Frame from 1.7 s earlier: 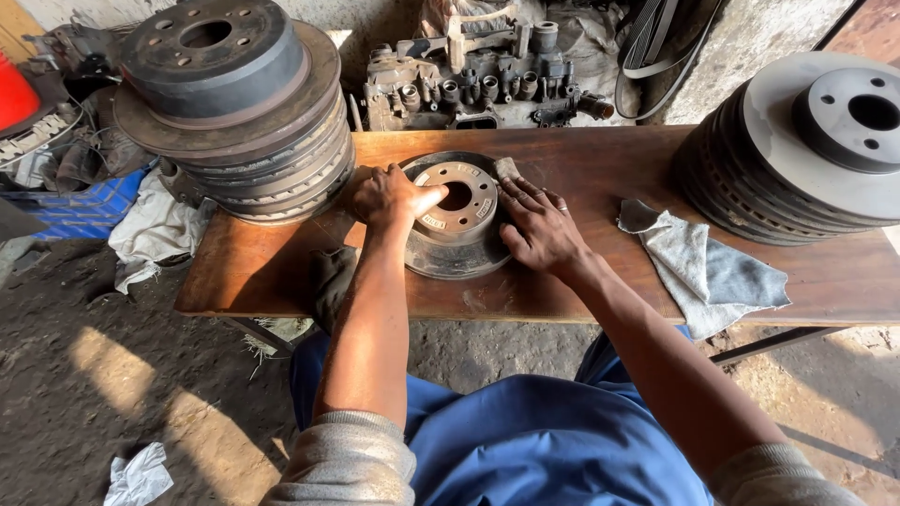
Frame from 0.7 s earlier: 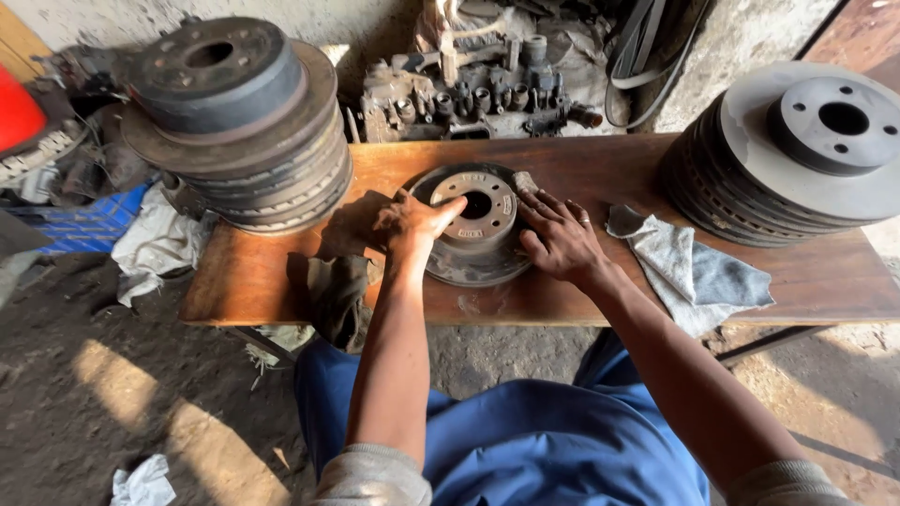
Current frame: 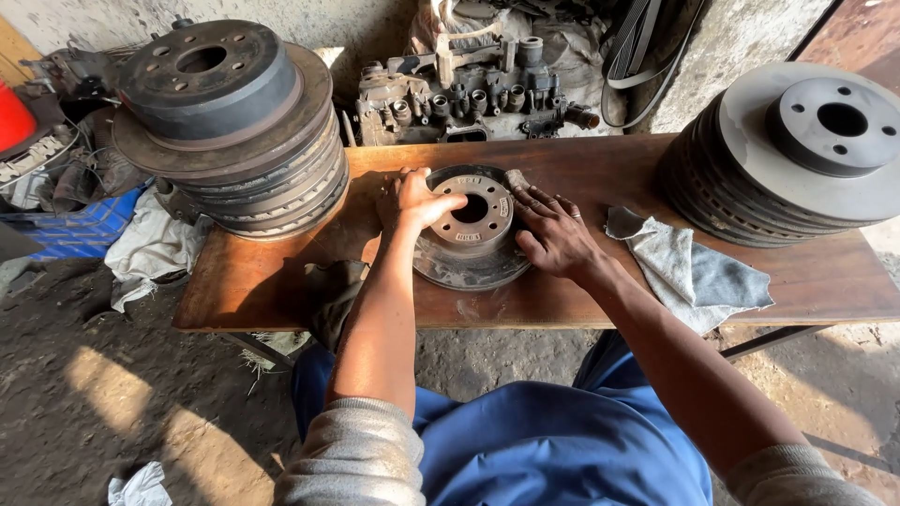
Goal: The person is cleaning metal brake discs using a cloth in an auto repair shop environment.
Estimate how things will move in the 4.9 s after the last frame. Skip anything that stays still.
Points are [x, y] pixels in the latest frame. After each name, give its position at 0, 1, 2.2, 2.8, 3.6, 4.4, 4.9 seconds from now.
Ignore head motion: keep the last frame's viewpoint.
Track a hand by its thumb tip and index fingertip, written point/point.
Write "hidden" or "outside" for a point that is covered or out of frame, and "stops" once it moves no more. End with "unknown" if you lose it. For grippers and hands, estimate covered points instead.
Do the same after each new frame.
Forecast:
small dirty beige rag: [517, 183] [524, 228] [525, 232] [521, 182] [529, 214] [505, 247] [480, 265]
right hand: [520, 238]/[508, 201] [509, 298]/[505, 248] [511, 280]/[514, 245] [515, 222]/[509, 194] [513, 267]/[513, 230] [485, 301]/[485, 260] [444, 312]/[446, 269]

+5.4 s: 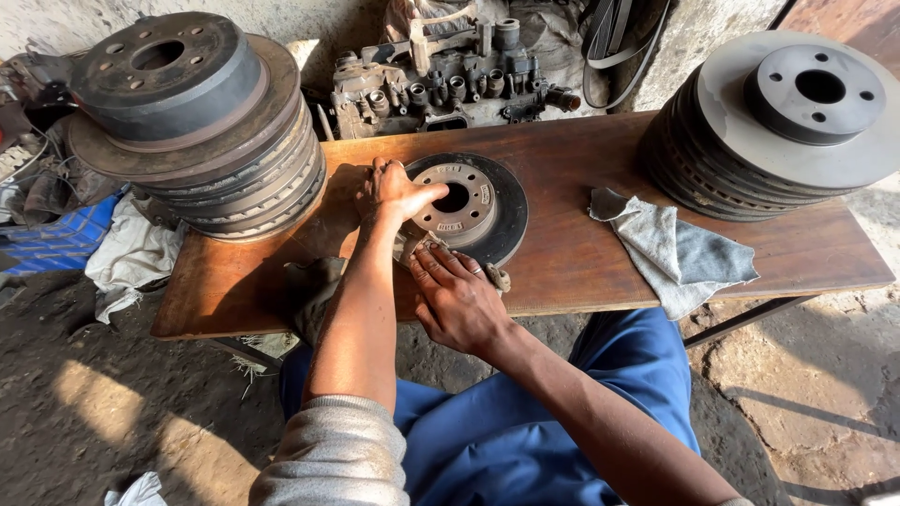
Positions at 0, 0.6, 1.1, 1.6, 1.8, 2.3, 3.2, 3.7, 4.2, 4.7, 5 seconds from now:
small worn metal brake disc: [456, 212] [442, 210] [428, 210] [440, 205] stops
small dirty beige rag: [443, 250] [470, 234] [481, 195] [492, 169] [484, 162] [492, 173] [488, 247] [458, 256] [479, 223] [492, 178] [486, 160]
left hand: [456, 190]/[405, 177] [432, 188]/[378, 185] [416, 189]/[370, 206] [430, 192]/[381, 212] [427, 193]/[372, 205] [433, 186]/[374, 197] [433, 186]/[377, 198] [431, 186]/[376, 197] [429, 185]/[370, 193] stops
right hand: [418, 301]/[413, 263] [455, 291]/[451, 252] [468, 244]/[465, 212] [484, 210]/[479, 181] [483, 203]/[472, 172] [483, 226]/[481, 190] [434, 312]/[440, 249] [414, 331]/[410, 265] [460, 271]/[465, 233] [479, 224]/[482, 191] [483, 201]/[478, 170]

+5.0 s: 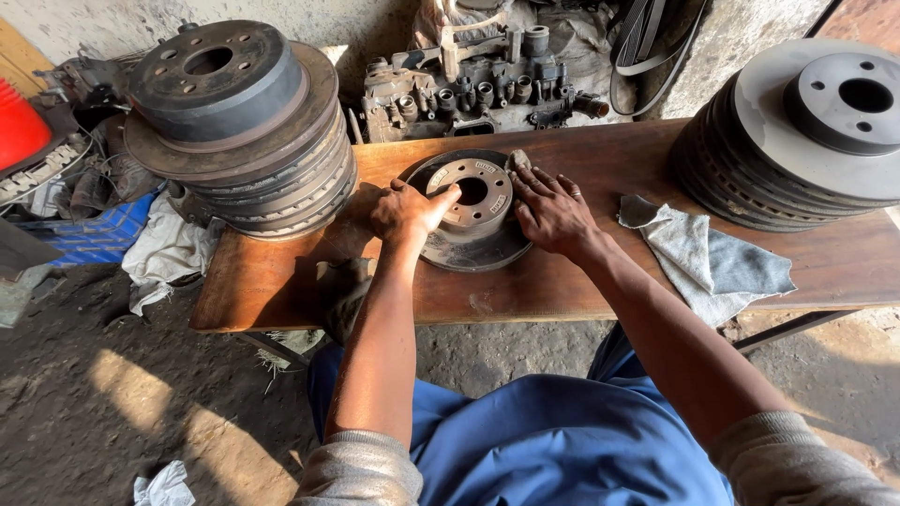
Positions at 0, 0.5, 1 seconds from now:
small dirty beige rag: [519, 164] [528, 192] [527, 207]
left hand: [461, 185]/[399, 193] [462, 187]/[404, 198] [453, 195]/[401, 215]
right hand: [515, 206]/[510, 175] [509, 241]/[512, 209] [501, 250]/[505, 218]

